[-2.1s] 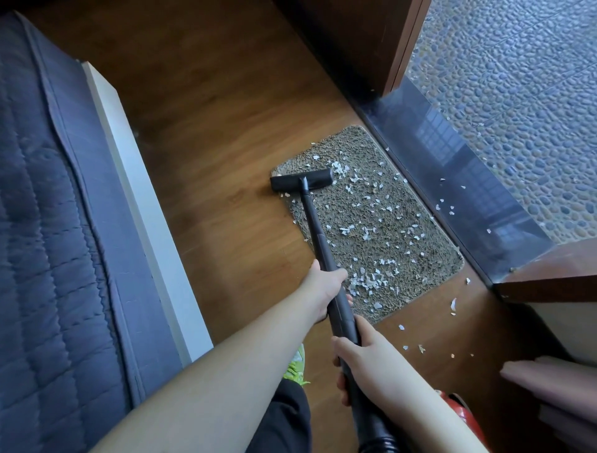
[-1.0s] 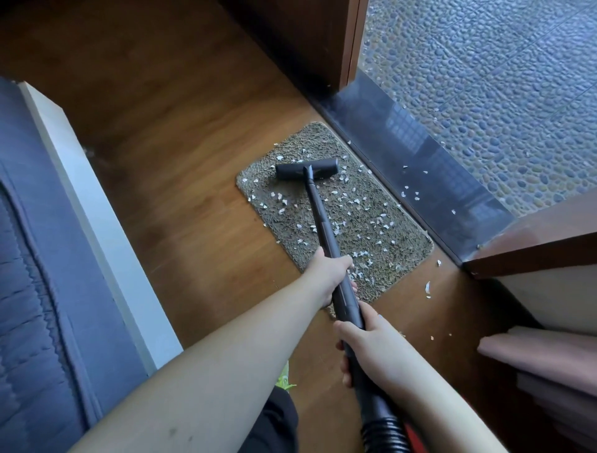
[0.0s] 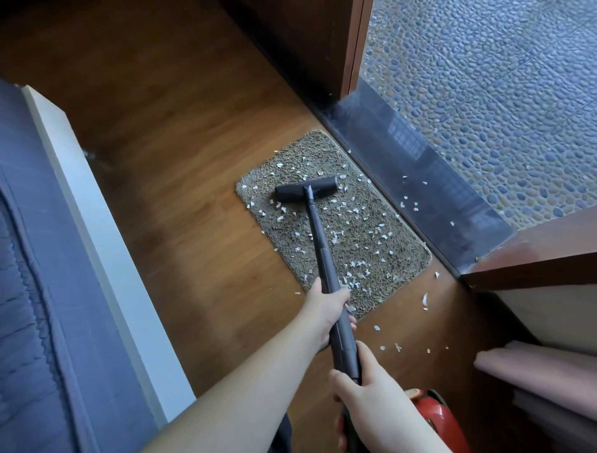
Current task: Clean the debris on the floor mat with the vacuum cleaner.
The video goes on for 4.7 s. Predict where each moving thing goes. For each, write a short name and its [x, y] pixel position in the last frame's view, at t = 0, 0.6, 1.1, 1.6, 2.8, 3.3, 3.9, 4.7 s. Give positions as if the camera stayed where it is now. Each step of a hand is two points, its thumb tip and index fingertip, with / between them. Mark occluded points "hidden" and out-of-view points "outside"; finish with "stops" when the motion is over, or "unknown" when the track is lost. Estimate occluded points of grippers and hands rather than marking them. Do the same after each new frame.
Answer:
black vacuum wand with floor nozzle: [327, 270] [316, 241] [310, 272] [297, 249] [304, 256] [326, 230] [328, 270] [329, 354]
left hand: [345, 295]/[336, 280] [331, 257]/[326, 248] [335, 294]/[309, 279] [316, 266]/[309, 257] [330, 286]/[301, 267] [343, 249]/[327, 238] [348, 287]/[329, 273] [342, 358]/[339, 344]
right hand: [329, 373]/[333, 353] [313, 308]/[314, 301] [308, 378]/[311, 368] [286, 326]/[289, 314] [306, 355]/[304, 335] [322, 295]/[323, 291] [329, 360]/[328, 354] outside/[321, 448]

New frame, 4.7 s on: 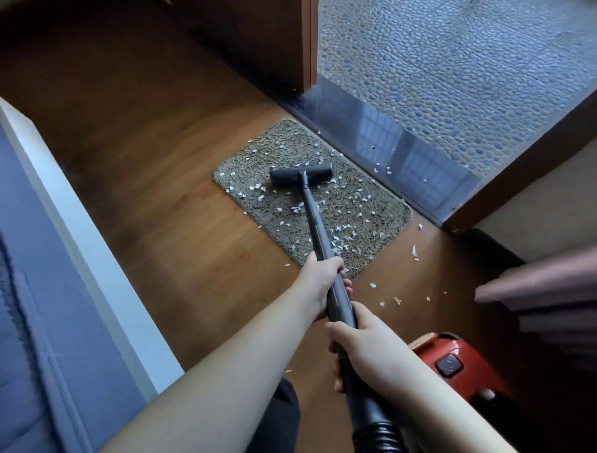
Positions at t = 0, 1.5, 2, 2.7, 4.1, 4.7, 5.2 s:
black vacuum wand with floor nozzle: [323, 248] [319, 311] [312, 284] [337, 319] [327, 321] [342, 352] outside
left hand: [338, 268]/[333, 259] [340, 321]/[322, 301] [331, 292]/[325, 285] [362, 328]/[349, 319] [356, 319]/[338, 306] [372, 342]/[367, 339] [385, 434]/[379, 419]
right hand: [328, 327]/[328, 322] [327, 423]/[326, 412] [312, 366]/[313, 361] [354, 437]/[352, 426] outside outside outside

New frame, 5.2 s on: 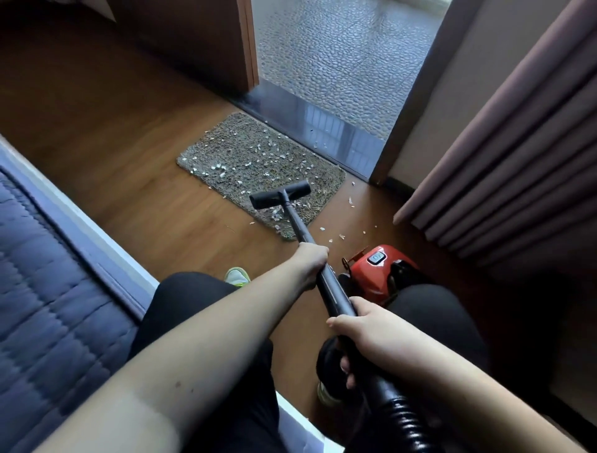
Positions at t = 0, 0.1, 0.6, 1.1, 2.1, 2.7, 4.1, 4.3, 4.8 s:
black vacuum wand with floor nozzle: [309, 246] [310, 250] [305, 261] [297, 230] [292, 205] [312, 242] [275, 189] [280, 200] [275, 193]
left hand: [324, 255]/[321, 252] [326, 259]/[324, 259] [323, 273]/[321, 271] [312, 243]/[309, 240] [306, 215]/[303, 217] [325, 257]/[324, 255] [290, 204]/[287, 206] [298, 212]/[292, 216] [289, 209]/[282, 206]
right hand: [324, 317]/[330, 316] [325, 327]/[330, 325] [321, 336]/[327, 332] [307, 287]/[311, 287] [302, 261]/[304, 258] [329, 311]/[331, 308] [285, 234]/[288, 234] [294, 249]/[298, 250] [279, 227]/[283, 233]

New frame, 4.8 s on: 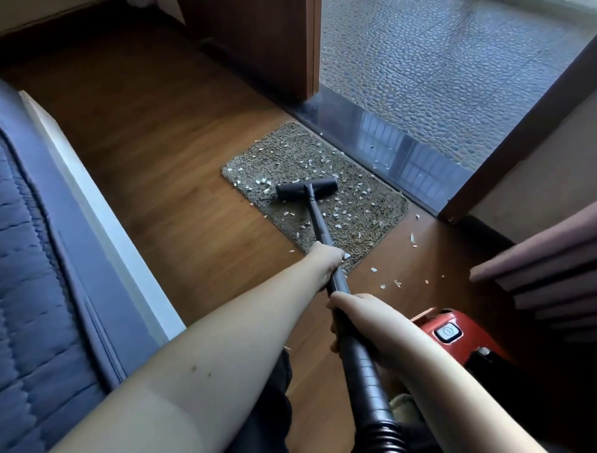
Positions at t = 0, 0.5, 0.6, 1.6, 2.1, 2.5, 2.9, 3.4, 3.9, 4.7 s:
black vacuum wand with floor nozzle: [326, 243] [329, 239] [328, 235] [351, 242] [347, 230] [342, 225] [358, 237] [364, 232] [355, 216] [352, 238]
left hand: [340, 259]/[331, 252] [338, 253]/[330, 248] [338, 251]/[328, 247] [367, 263]/[355, 257] [355, 249]/[346, 242] [347, 242]/[337, 233] [363, 254]/[356, 249] [371, 250]/[362, 247] [365, 234]/[353, 230] [359, 256]/[350, 253]
right hand: [326, 306]/[331, 314] [330, 299]/[334, 302] [328, 295]/[331, 298] [367, 301]/[369, 309] [352, 281]/[353, 287] [340, 271]/[339, 276] [363, 290]/[367, 294] [367, 285]/[369, 290] [353, 254]/[355, 260] [357, 290]/[359, 293]

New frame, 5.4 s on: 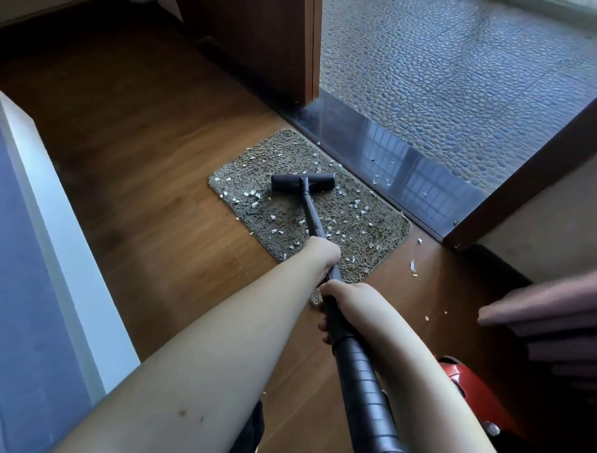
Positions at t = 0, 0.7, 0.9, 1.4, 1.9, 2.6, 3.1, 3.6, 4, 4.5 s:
black vacuum wand with floor nozzle: [319, 238] [314, 218] [311, 218] [315, 254] [321, 229] [308, 208] [358, 246] [324, 213] [288, 163] [281, 162]
left hand: [329, 254]/[323, 252] [327, 234]/[316, 232] [325, 236]/[314, 232] [331, 271]/[322, 268] [334, 247]/[323, 243] [325, 250]/[304, 235] [388, 299]/[342, 285] [344, 262]/[313, 253] [317, 205]/[300, 211] [309, 208]/[286, 216]
right hand: [320, 290]/[317, 296] [302, 261]/[303, 262] [300, 261]/[300, 263] [308, 322]/[308, 322] [314, 285]/[312, 287] [304, 275]/[303, 281] [385, 351]/[378, 353] [322, 266]/[320, 272] [275, 172]/[274, 178] [267, 168]/[266, 175]

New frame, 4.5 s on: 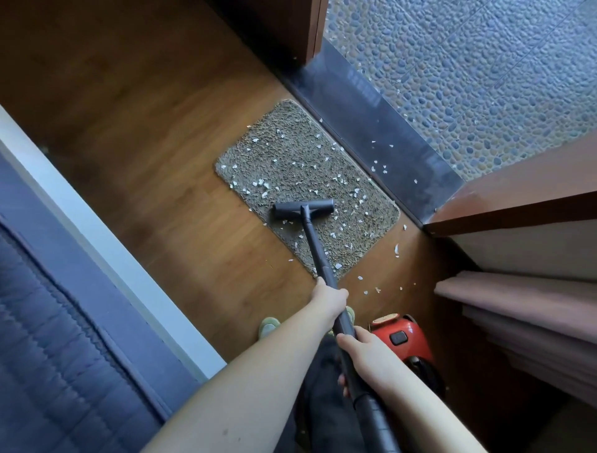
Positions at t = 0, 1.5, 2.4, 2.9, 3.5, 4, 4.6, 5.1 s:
black vacuum wand with floor nozzle: [325, 270] [345, 244] [380, 245] [389, 240] [389, 271] [382, 300] [394, 341] [398, 372]
left hand: [341, 293]/[319, 279] [356, 261]/[340, 254] [394, 264]/[365, 247] [393, 254]/[382, 248] [390, 288]/[379, 274] [392, 318]/[365, 294] [408, 357]/[375, 328] [409, 387]/[377, 357]
right hand: [337, 338]/[337, 342] [355, 300]/[357, 305] [390, 302]/[391, 306] [393, 288]/[395, 292] [395, 331]/[392, 330] [386, 375]/[384, 378] [405, 422]/[402, 419] outside/[407, 442]

